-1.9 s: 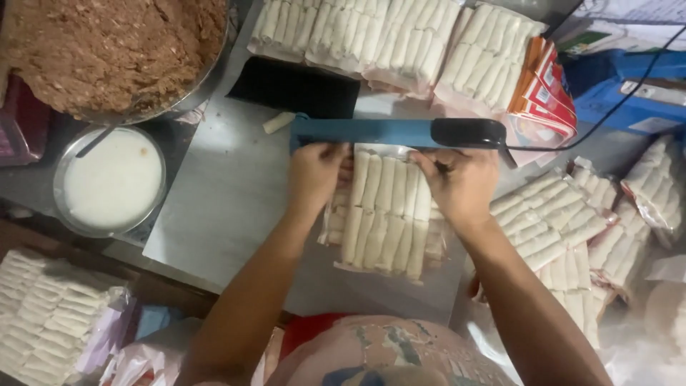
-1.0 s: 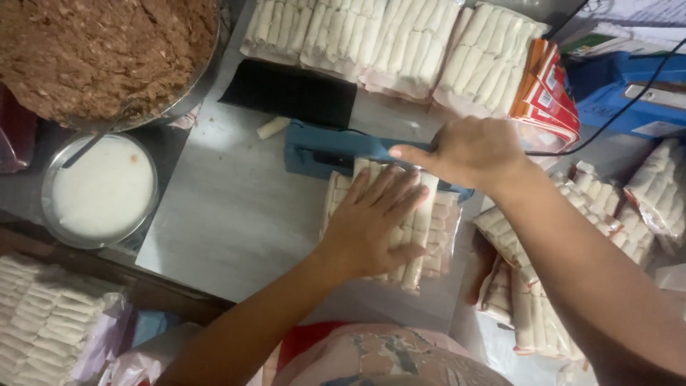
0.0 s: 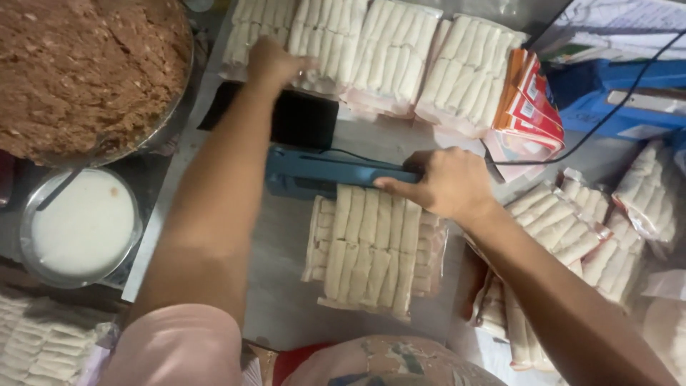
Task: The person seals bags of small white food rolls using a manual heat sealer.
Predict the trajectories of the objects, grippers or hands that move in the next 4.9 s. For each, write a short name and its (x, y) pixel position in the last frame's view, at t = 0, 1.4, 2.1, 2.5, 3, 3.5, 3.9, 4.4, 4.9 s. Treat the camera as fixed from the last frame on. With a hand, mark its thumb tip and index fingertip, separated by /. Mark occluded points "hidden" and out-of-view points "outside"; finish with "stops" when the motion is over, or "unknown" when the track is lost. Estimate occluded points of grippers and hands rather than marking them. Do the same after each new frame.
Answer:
clear bag of white rolls: (371, 249) (496, 276) (590, 271) stops
clear bag of white rolls: (327, 45) (318, 320) (389, 320) (372, 311) (387, 314) (405, 293) (382, 277) (370, 230) (374, 241)
left hand: (315, 63)/(291, 53) (305, 336)/(309, 314) (361, 332)/(365, 313) (349, 314)/(345, 321) (377, 355)/(391, 312) (386, 315)/(416, 294) (362, 255)/(368, 253) (325, 179)/(324, 174) (412, 270)/(407, 206)
right hand: (377, 182)/(429, 192) (543, 274)/(572, 262) (420, 335)/(378, 320) (424, 326)/(367, 310) (415, 340)/(399, 319) (427, 309)/(437, 281) (402, 284)/(405, 277) (392, 174)/(404, 178) (461, 125)/(465, 120)

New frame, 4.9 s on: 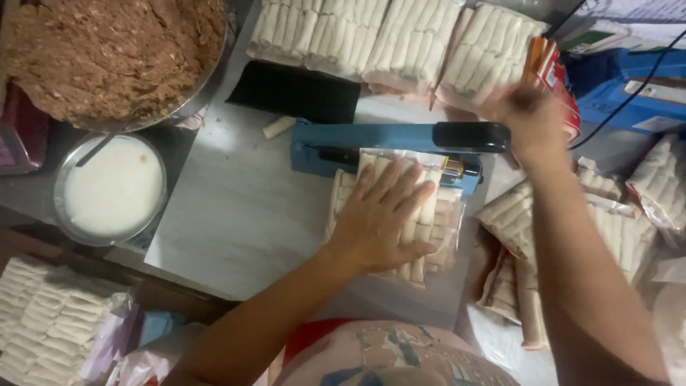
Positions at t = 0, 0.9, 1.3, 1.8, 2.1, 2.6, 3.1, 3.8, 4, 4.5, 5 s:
blue heat sealer: (392, 149) (390, 148) (396, 148) (412, 152) stops
clear bag of white rolls: (394, 219) (394, 229) (394, 229) (394, 229) (409, 226) (539, 270) (649, 272) stops
clear bag of white rolls: (284, 26) (284, 26) (298, 8) (294, 4) (217, 69) (314, 301) (428, 294) (400, 284) (408, 290) (407, 275) (398, 232)
left hand: (435, 243)/(432, 181) (393, 186)/(395, 175) (292, 29)/(279, 28) (282, 9)/outside (190, 45)/outside (303, 321)/(315, 296) (415, 320)/(436, 283) (380, 284)/(380, 286) (404, 308)/(394, 255) (396, 239)/(398, 233) (381, 159)/(380, 160)
right hand: (489, 103)/(493, 98) (403, 159)/(423, 150) (421, 144)/(436, 167) (492, 127)/(476, 127) (468, 196)/(470, 188) (584, 257)/(603, 252) (428, 297)/(438, 273) (438, 299)/(393, 277) (432, 296)/(408, 277) (432, 279)/(435, 249) (414, 177)/(428, 180)

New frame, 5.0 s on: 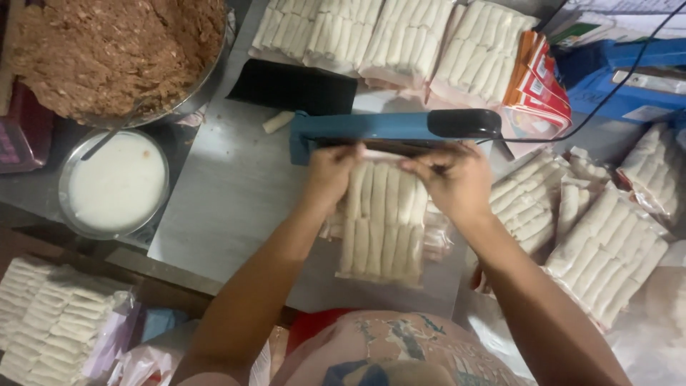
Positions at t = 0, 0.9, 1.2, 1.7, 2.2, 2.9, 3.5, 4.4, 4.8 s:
blue heat sealer: (390, 133) (390, 133) (368, 151) (374, 153) (378, 150) (395, 142) stops
clear bag of white rolls: (383, 218) (384, 215) (378, 219) (387, 220) (387, 220) (387, 220) (417, 232) (637, 267) (637, 267)
clear bag of white rolls: (340, 32) (340, 32) (340, 32) (340, 32) (345, 40) (191, 111) (309, 266) (406, 261) (392, 264)
left hand: (365, 148)/(365, 150) (419, 244)/(413, 184) (414, 249)/(410, 182) (366, 159)/(363, 148) (337, 55)/(304, 44) (129, 90)/(143, 105) (307, 284)/(306, 243) (396, 276)/(411, 260) (385, 264)/(381, 271)
right hand: (396, 163)/(409, 166) (406, 91)/(440, 134) (390, 158)/(430, 161) (390, 167)/(417, 155) (396, 157)/(423, 160) (500, 169)/(485, 172) (441, 232)/(449, 219) (428, 283)/(413, 259) (432, 279)/(392, 257)

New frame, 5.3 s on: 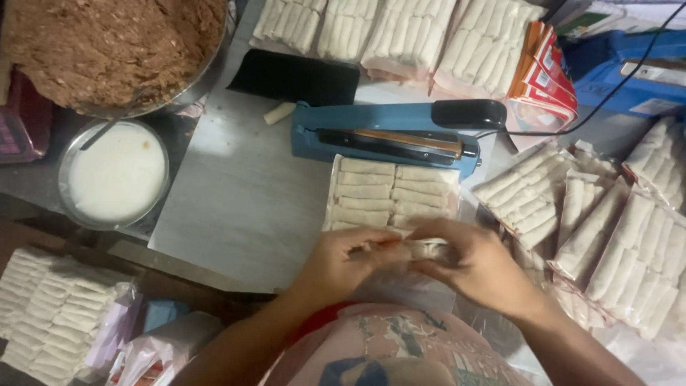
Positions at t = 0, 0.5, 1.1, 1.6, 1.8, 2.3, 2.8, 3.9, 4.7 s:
blue heat sealer: (391, 134) (391, 134) (391, 134) (391, 134) (391, 134) (391, 134) (391, 134) (372, 132) (376, 130)
clear bag of white rolls: (405, 257) (385, 266) (381, 276) (404, 269) (398, 264) (381, 202) stops
left hand: (405, 255)/(404, 237) (374, 265)/(391, 242) (377, 272)/(367, 273) (384, 256)/(392, 245) (388, 243)/(393, 237) (364, 131)/(366, 134) (423, 236)/(418, 162) (427, 231)/(419, 164) (428, 231)/(429, 166)
right hand: (403, 274)/(401, 241) (403, 278)/(386, 254) (395, 288)/(386, 280) (419, 275)/(418, 231) (423, 258)/(425, 254) (402, 139)/(416, 145) (403, 141)/(430, 143) (393, 147)/(421, 139) (395, 123)/(414, 123)

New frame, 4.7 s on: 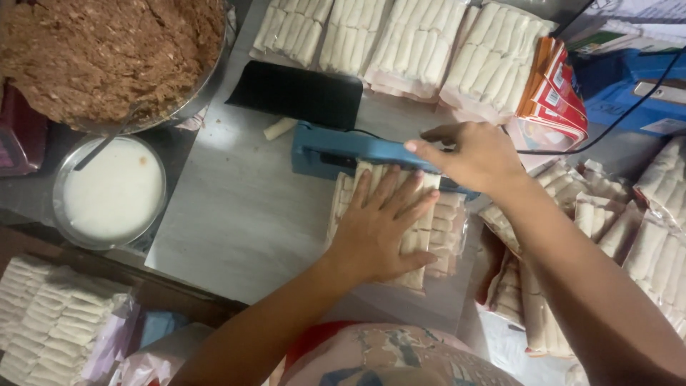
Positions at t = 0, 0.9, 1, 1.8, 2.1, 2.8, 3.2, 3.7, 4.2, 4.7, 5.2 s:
blue heat sealer: (386, 155) (424, 157) (424, 157) (424, 157) (424, 157) (424, 157) (424, 157) (424, 157) (376, 154) stops
clear bag of white rolls: (394, 227) (500, 278) (614, 301) (644, 293) stops
clear bag of white rolls: (414, 46) (414, 46) (414, 46) (533, 54) (465, 278) (417, 253) (387, 215) (394, 223) stops
left hand: (437, 257)/(439, 190) (472, 235)/(468, 233) (433, 89)/(440, 91) (476, 30)/(461, 46) (474, 314)/(470, 267) (393, 235)/(399, 231) (343, 156)/(344, 157) (427, 258)/(428, 192) (426, 260)/(424, 193) (432, 261)/(433, 190) (434, 260)/(434, 192)
right hand: (404, 145)/(422, 142) (526, 297)/(534, 270) (656, 294)/(685, 280) (600, 288)/outside (445, 291)/(456, 313) (455, 251)/(448, 252) (418, 155)/(434, 166) (492, 109)/(491, 114) (409, 162)/(436, 153) (403, 166)/(427, 153) (405, 164)/(427, 150)

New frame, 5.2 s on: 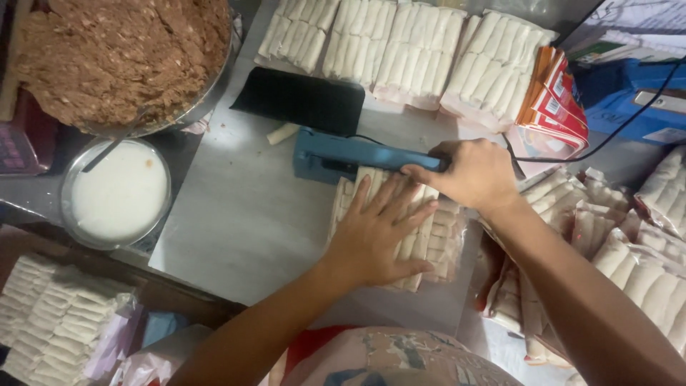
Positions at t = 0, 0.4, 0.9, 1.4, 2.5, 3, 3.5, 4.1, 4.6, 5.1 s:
blue heat sealer: (384, 162) (387, 169) (414, 154) stops
clear bag of white rolls: (393, 229) (395, 234) (407, 231) (644, 317) (675, 311) stops
clear bag of white rolls: (298, 32) (298, 32) (298, 32) (313, 26) (458, 308) (425, 280) (408, 282) (427, 287) (440, 308) (409, 287)
left hand: (437, 271)/(438, 202) (434, 270)/(437, 206) (404, 224)/(389, 203) (307, 38)/(294, 26) (455, 339)/(482, 298) (392, 289)/(397, 279) (394, 301)/(392, 294) (408, 298)/(420, 242) (433, 345)/(469, 301) (394, 276)/(400, 247)
right hand: (409, 173)/(431, 159) (419, 153)/(431, 149) (524, 202)/(550, 170) outside (422, 308)/(418, 298) (445, 299)/(411, 277) (428, 302)/(409, 285) (449, 297)/(454, 260) (468, 322)/(466, 306) (436, 286)/(435, 275)

